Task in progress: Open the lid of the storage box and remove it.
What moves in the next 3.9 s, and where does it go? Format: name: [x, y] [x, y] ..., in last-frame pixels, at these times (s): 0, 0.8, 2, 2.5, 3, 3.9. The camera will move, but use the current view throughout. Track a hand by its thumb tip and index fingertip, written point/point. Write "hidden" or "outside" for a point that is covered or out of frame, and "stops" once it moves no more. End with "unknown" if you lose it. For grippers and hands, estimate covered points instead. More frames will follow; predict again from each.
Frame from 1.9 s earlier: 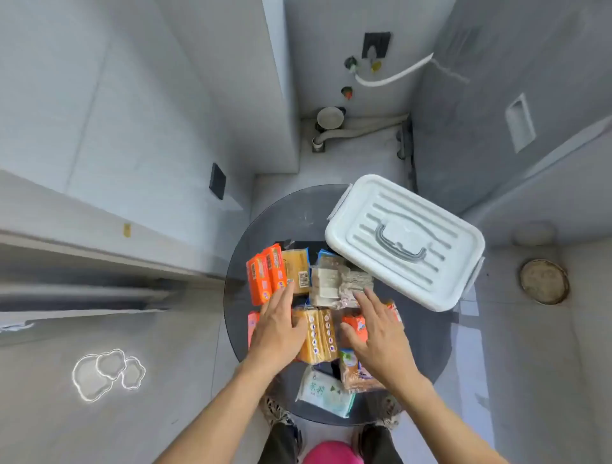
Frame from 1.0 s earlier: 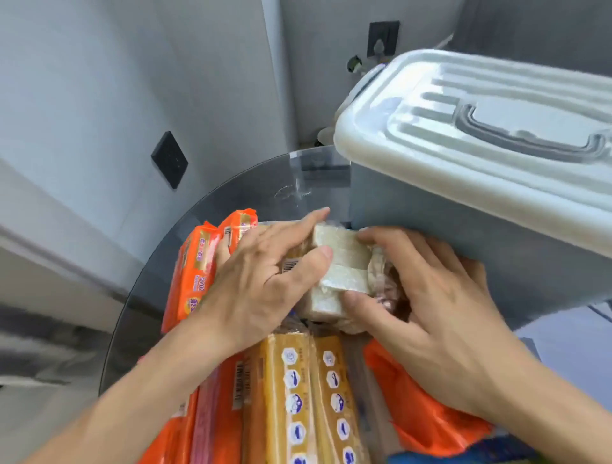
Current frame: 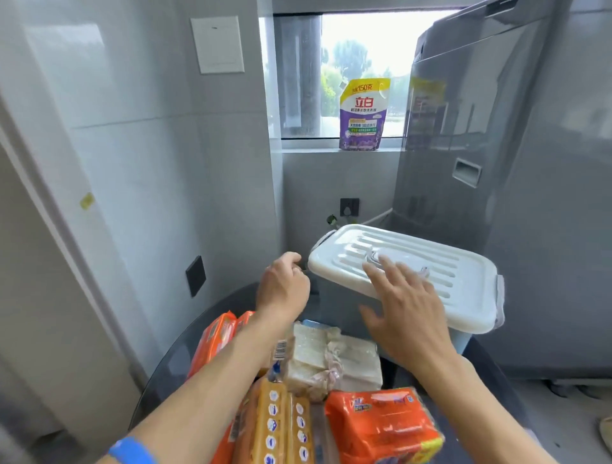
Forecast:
white storage box lid with grey handle: [402, 273] [403, 273] [401, 272] [388, 267] [425, 254] [483, 240]
light blue storage box: [368, 311] [368, 311] [368, 311] [368, 311] [392, 322] [285, 210]
left hand: [300, 264]/[306, 269] [330, 244]/[332, 239] [390, 273]/[395, 259] [334, 267]/[317, 264] [366, 274]/[335, 246] [253, 281]/[265, 273]
right hand: [368, 303]/[367, 272] [371, 310]/[377, 292] [516, 301]/[507, 306] [462, 287]/[462, 288] [507, 276]/[538, 257] [534, 300]/[546, 289]

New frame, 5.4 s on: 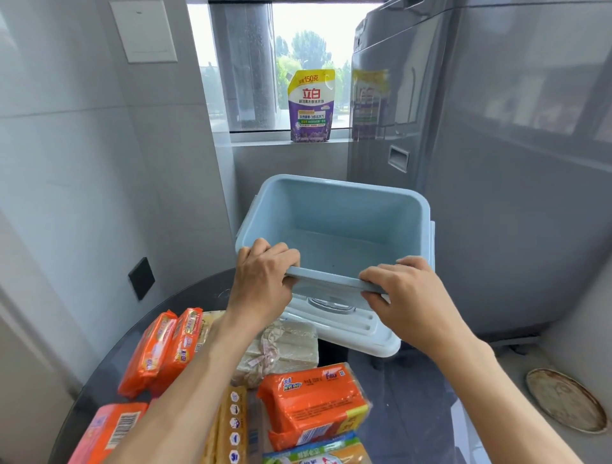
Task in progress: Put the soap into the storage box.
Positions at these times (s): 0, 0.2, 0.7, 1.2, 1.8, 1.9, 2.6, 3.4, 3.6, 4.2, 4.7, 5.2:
light blue storage box: [335, 244] [340, 275] [342, 278] [339, 270] [339, 274] [342, 273] [336, 271] stops
white soap bars bundled in clear plastic: [277, 352] [277, 352] [277, 352] [277, 352] [277, 352] [277, 352] [265, 340] [420, 342] [438, 382] [428, 384] [431, 388] [416, 342]
left hand: [295, 273]/[290, 272] [290, 276]/[289, 257] [289, 265]/[288, 264] [292, 261]/[292, 252] [287, 267]/[285, 257] [283, 261]/[278, 238] [262, 366]/[272, 323] [425, 393]/[403, 325] [436, 425]/[417, 364] [428, 430]/[417, 370] [432, 450]/[412, 378] [407, 392]/[397, 316]
right hand: [374, 288]/[373, 292] [371, 277]/[369, 282] [368, 278]/[362, 280] [375, 274]/[369, 277] [367, 282]/[356, 279] [360, 285]/[354, 273] [282, 350]/[276, 285] [421, 389]/[409, 332] [434, 426]/[417, 368] [436, 423]/[426, 362] [423, 443]/[411, 377] [410, 393]/[401, 333]

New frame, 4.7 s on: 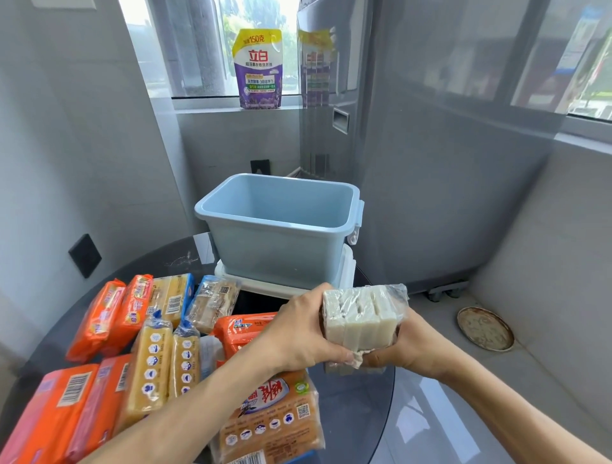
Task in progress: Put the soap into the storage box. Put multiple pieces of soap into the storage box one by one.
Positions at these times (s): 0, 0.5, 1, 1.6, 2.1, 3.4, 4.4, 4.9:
light blue storage box: [279, 228] [279, 228] [275, 234] [292, 227] [282, 223] [274, 214] [274, 214] [280, 231]
white soap bars bundled in clear plastic: [363, 318] [346, 277] [317, 178] [265, 219] [267, 235] hidden hidden [245, 227]
orange Tide soap multipack: [244, 331] [244, 331] [244, 331] [244, 331] [244, 331] [257, 322] [286, 240] [299, 212]
left hand: [358, 360]/[345, 309] [333, 313]/[327, 255] [228, 203]/[216, 193] [213, 238]/[207, 207] [218, 231]/[204, 201] [207, 239]/[212, 218] [261, 193]/[277, 208] [243, 262]/[247, 248]
right hand: [353, 358]/[346, 309] [337, 315]/[332, 270] [310, 187]/[310, 177] [252, 216]/[263, 221] [262, 232]/[277, 244] [259, 343]/[250, 294] [281, 221]/[280, 225] [295, 198]/[304, 209]

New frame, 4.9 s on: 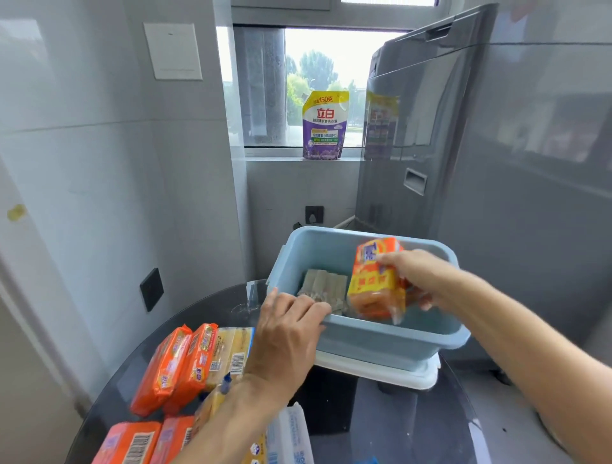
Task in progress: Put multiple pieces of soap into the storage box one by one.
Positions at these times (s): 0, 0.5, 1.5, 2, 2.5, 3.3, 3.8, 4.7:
light blue storage box: [363, 301] [360, 295] [363, 309] [363, 309] [363, 309] [358, 303] [354, 301] [368, 318]
orange Tide soap multipack: [377, 277] [363, 300] hidden hidden hidden [377, 319] stops
amber soap multipack with blue-green label: outside outside outside outside [385, 337] [459, 301] [404, 287] hidden
left hand: [317, 328]/[324, 315] [319, 325]/[325, 311] [267, 346]/[277, 310] [287, 347]/[295, 319] [367, 355]/[379, 343] [338, 326]/[341, 281] [321, 333]/[342, 321] [335, 323]/[350, 309]
right hand: [375, 262]/[382, 274] [372, 305]/[378, 311] [293, 420]/[287, 399] outside [403, 317]/[359, 318] [453, 290]/[483, 258] [384, 276]/[406, 249] [392, 324]/[408, 334]

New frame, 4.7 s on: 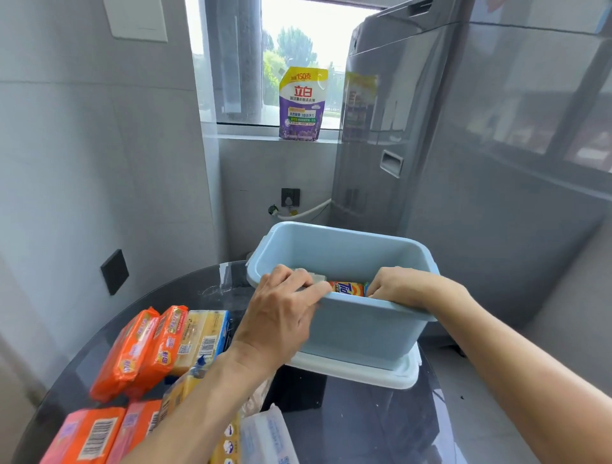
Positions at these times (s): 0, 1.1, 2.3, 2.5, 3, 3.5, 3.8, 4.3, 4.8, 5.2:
light blue storage box: [342, 297] [352, 309] [348, 333] [343, 335] [350, 328] [350, 328] [350, 328] [349, 302] [357, 307] [361, 311]
white and pink soap pack: [267, 438] [267, 438] [272, 430] [283, 430] [309, 428] stops
yellow soap bar with blue wrapper ends: [229, 444] [229, 444] [229, 444] outside [302, 407] [351, 290] [351, 254] [355, 276] [364, 285] [359, 294]
left hand: [309, 303]/[324, 289] [306, 308]/[318, 296] [252, 315]/[283, 287] [242, 309]/[279, 286] [262, 306]/[282, 287] [336, 306]/[330, 258] [349, 269]/[340, 237] [330, 288]/[312, 315] stops
right hand: [366, 303]/[380, 312] [345, 287]/[350, 291] [277, 459]/[282, 400] outside/[242, 426] [316, 398]/[302, 372] [401, 250]/[374, 256] [345, 263]/[343, 231] [365, 273]/[369, 267] [388, 283]/[367, 285] [391, 298]/[369, 304]

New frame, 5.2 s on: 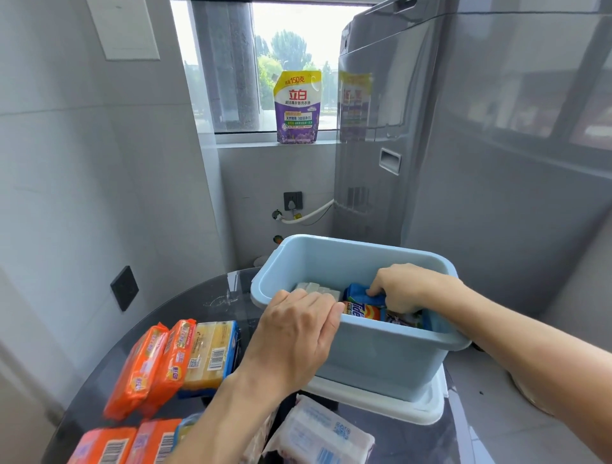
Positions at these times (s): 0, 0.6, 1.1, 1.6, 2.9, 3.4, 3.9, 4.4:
light blue storage box: [361, 318] [356, 310] [344, 299] [343, 316] [330, 328] [325, 306] [329, 304] [336, 308]
yellow soap bar with blue wrapper ends: [365, 296] [366, 288] [345, 283] stops
yellow soap bar with blue wrapper ends: [204, 452] [204, 452] [204, 452] [204, 452] [301, 261] [285, 272] [288, 275] [278, 284]
left hand: [333, 296]/[320, 323] [355, 335]/[328, 328] [352, 330]/[330, 322] [299, 329]/[301, 307] [234, 273]/[234, 268] [251, 293]/[251, 263] [249, 293]/[251, 268] [220, 305]/[221, 288]
right hand: [397, 298]/[375, 304] [401, 288]/[385, 299] [374, 281]/[339, 285] [325, 309]/[311, 315] [310, 296]/[301, 242] [285, 276]/[289, 259] [306, 261]/[293, 260] [241, 333]/[226, 328]

